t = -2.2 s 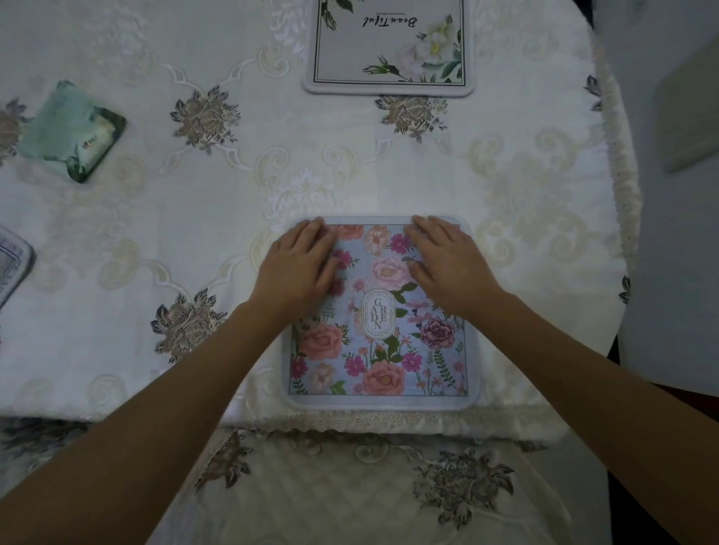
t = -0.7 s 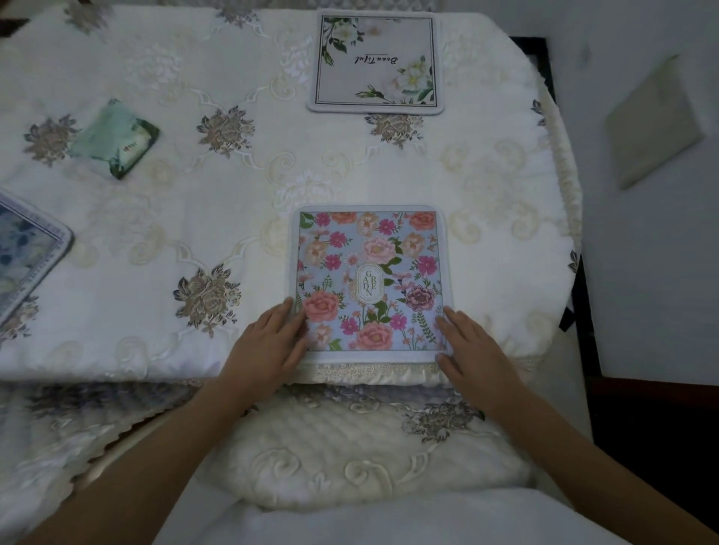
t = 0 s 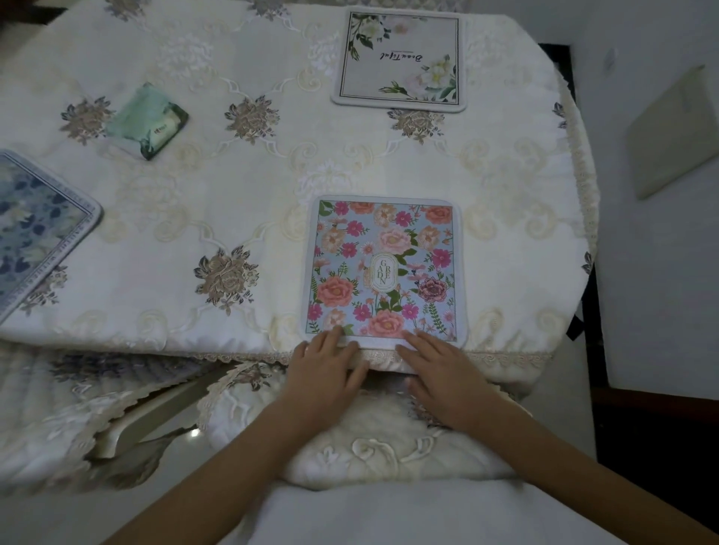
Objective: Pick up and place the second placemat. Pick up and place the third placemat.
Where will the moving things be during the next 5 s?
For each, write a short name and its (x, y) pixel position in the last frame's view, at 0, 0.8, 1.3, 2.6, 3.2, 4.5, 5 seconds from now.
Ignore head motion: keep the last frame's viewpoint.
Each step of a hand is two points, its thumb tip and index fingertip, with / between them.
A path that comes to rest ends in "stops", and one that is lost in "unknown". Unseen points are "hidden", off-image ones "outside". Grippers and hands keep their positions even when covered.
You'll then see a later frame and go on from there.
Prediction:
left hand: (364, 361)/(355, 342) (353, 358)/(350, 344) (335, 359)/(328, 348) (379, 227)/(376, 208) (339, 285)/(325, 262) outside outside
right hand: (405, 375)/(399, 343) (422, 367)/(415, 339) (445, 367)/(445, 335) (384, 230)/(385, 204) (429, 303)/(439, 268) outside outside

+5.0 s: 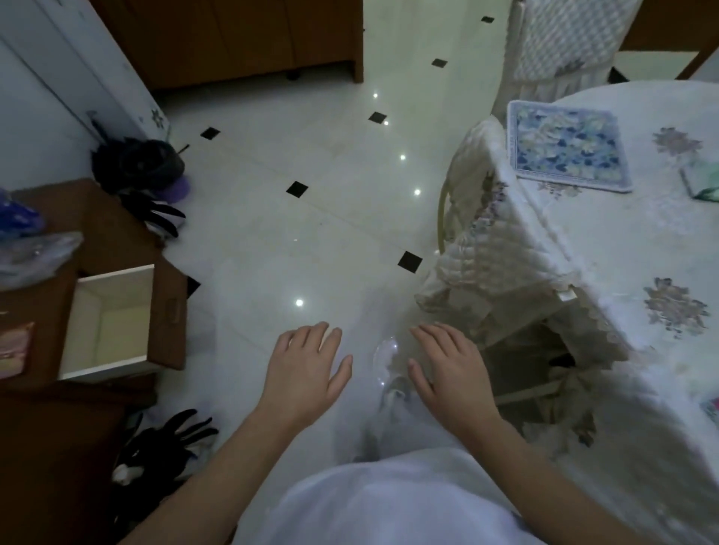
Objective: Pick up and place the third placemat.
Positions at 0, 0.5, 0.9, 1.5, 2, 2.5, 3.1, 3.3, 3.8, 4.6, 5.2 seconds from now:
blue floral placemat with lettered border: (567, 145) (567, 145) (567, 145) (567, 145) (567, 145) (567, 145) (556, 157) (551, 168) (540, 165) (565, 70) (604, 70)
left hand: (343, 355)/(331, 338) (268, 218)/(256, 217) (290, 144)/(283, 146) (417, 75)/(419, 76) (434, 27)/(434, 32) (510, 46)/(514, 58) (546, 94)/(561, 97) (548, 102)/(559, 104) (540, 96)/(552, 96) outside outside
right hand: (414, 360)/(417, 334) (319, 216)/(321, 198) (337, 155)/(345, 144) (437, 99)/(456, 95) (461, 34)/(478, 31) (528, 67)/(551, 71) (559, 132)/(573, 145) (566, 159)/(579, 173) (555, 164)/(576, 173) (585, 47)/(605, 40) (619, 50)/(641, 46)

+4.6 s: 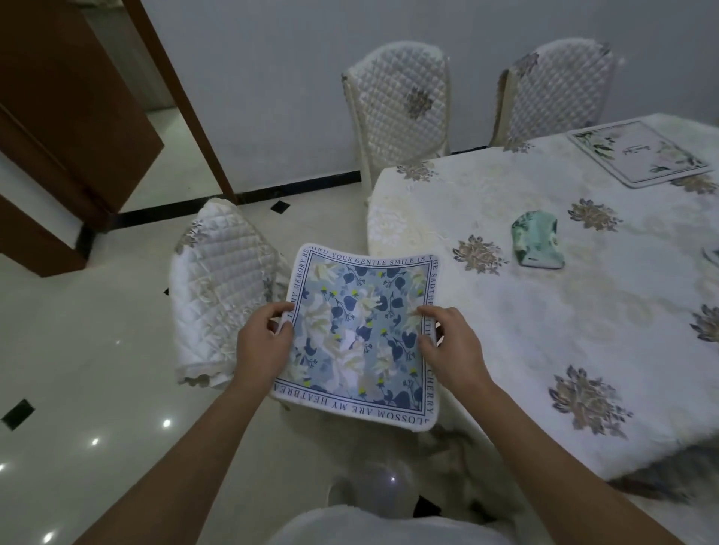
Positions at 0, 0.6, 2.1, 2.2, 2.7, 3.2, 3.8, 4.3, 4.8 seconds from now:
blue floral placemat with lettered border: (358, 333) (379, 287) (432, 277) (431, 276) (425, 277) (426, 276) (426, 276) (431, 279) (429, 273)
left hand: (286, 321)/(292, 305) (311, 261)/(321, 248) (416, 240)/(424, 231) (433, 241)/(440, 234) (447, 237)/(458, 231) (452, 235)/(462, 232) (451, 231)/(461, 229) (463, 244)/(474, 240) (436, 225)/(442, 225)
right hand: (421, 333)/(420, 307) (439, 295)/(442, 272) (463, 280)/(478, 269) (465, 275)/(480, 264) (474, 278)/(489, 268) (476, 270)/(487, 259) (482, 272)/(492, 263) (472, 261)/(484, 252) (485, 290)/(503, 282)

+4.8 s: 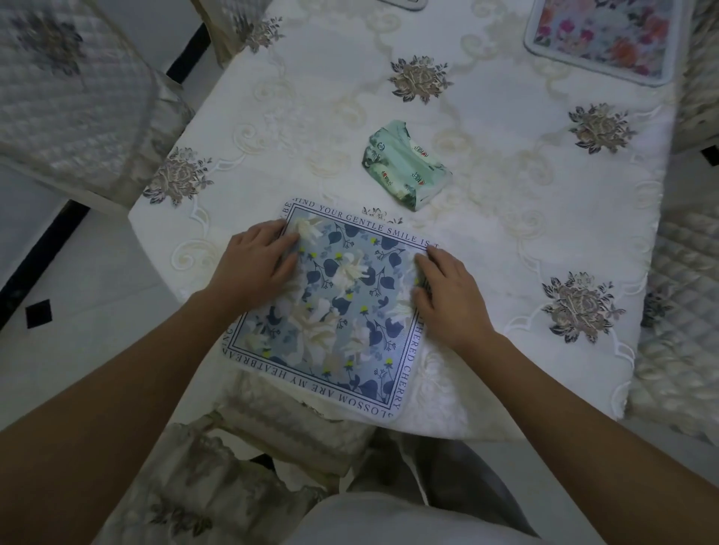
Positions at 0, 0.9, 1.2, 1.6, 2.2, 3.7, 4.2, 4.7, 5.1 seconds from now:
left hand: (294, 256)/(294, 239) (270, 320)/(268, 295) (257, 364)/(255, 335) (273, 407)/(275, 376) (258, 412)/(261, 377) (260, 371)/(257, 341) (263, 389)/(266, 357) (304, 403)/(305, 370) (250, 382)/(253, 351)
right hand: (420, 286)/(423, 255) (413, 329)/(419, 296) (408, 370)/(412, 332) (352, 414)/(345, 378) (373, 437)/(359, 398) (359, 401)/(354, 360) (373, 430)/(359, 392) (353, 424)/(343, 385) (412, 437)/(395, 399)

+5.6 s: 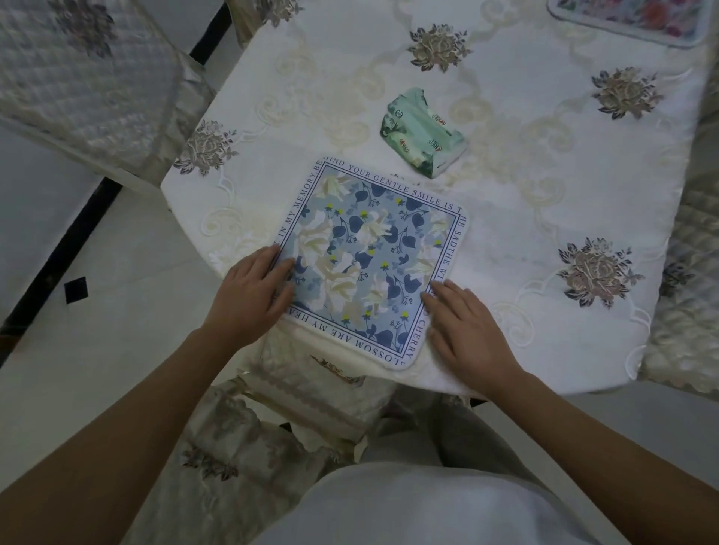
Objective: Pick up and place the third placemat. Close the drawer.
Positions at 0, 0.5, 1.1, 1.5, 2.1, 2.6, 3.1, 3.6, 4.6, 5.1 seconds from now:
blue floral placemat with lettered border: (365, 257) (355, 264) (351, 267) (358, 270) (361, 264) (361, 256) (360, 257) (358, 259) (358, 259) hidden
left hand: (290, 286)/(288, 265) (328, 220)/(324, 201) (342, 202)/(340, 185) (370, 205)/(370, 186) (307, 242)/(304, 223) (305, 347)/(303, 322) (279, 343)/(281, 316) (328, 356)/(315, 329) outside outside
right hand: (432, 326)/(428, 294) (442, 247)/(447, 219) (433, 229)/(434, 206) (390, 216)/(391, 189) (433, 271)/(441, 240) (384, 359)/(382, 326) (400, 389)/(393, 352) (443, 388)/(444, 351) outside outside

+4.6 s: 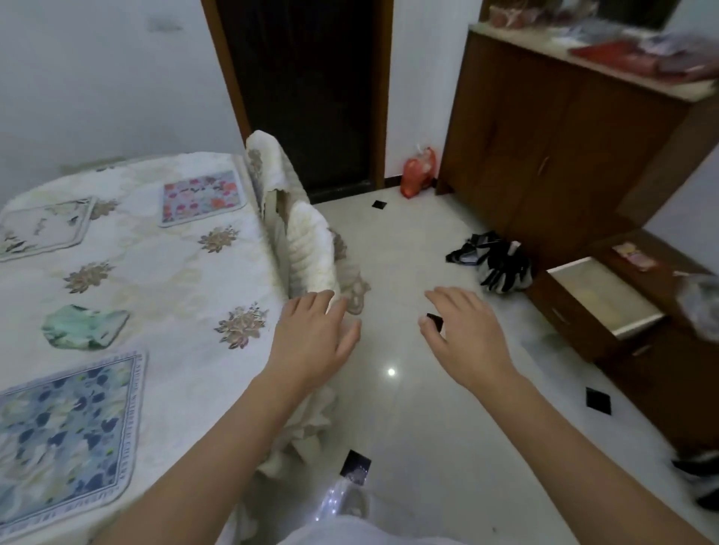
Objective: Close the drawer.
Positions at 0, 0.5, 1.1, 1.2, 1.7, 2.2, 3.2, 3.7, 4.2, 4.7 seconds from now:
left hand: (352, 319)/(340, 309) (451, 327)/(443, 317) (502, 256)/(489, 252) (492, 244)/(479, 242) (522, 202)/(513, 205) (580, 202)/(573, 207) (549, 227)/(548, 232) (535, 286)/(537, 287) (539, 300)/(544, 299) (540, 290)/(544, 288)
right hand: (426, 316)/(430, 294) (498, 354)/(513, 341) (540, 272)/(544, 266) (532, 252)/(536, 246) (553, 220)/(562, 218) (604, 225)/(611, 228) (564, 255)/(571, 262) (551, 304)/(559, 304) (556, 311)/(557, 311) (563, 312)/(563, 311)

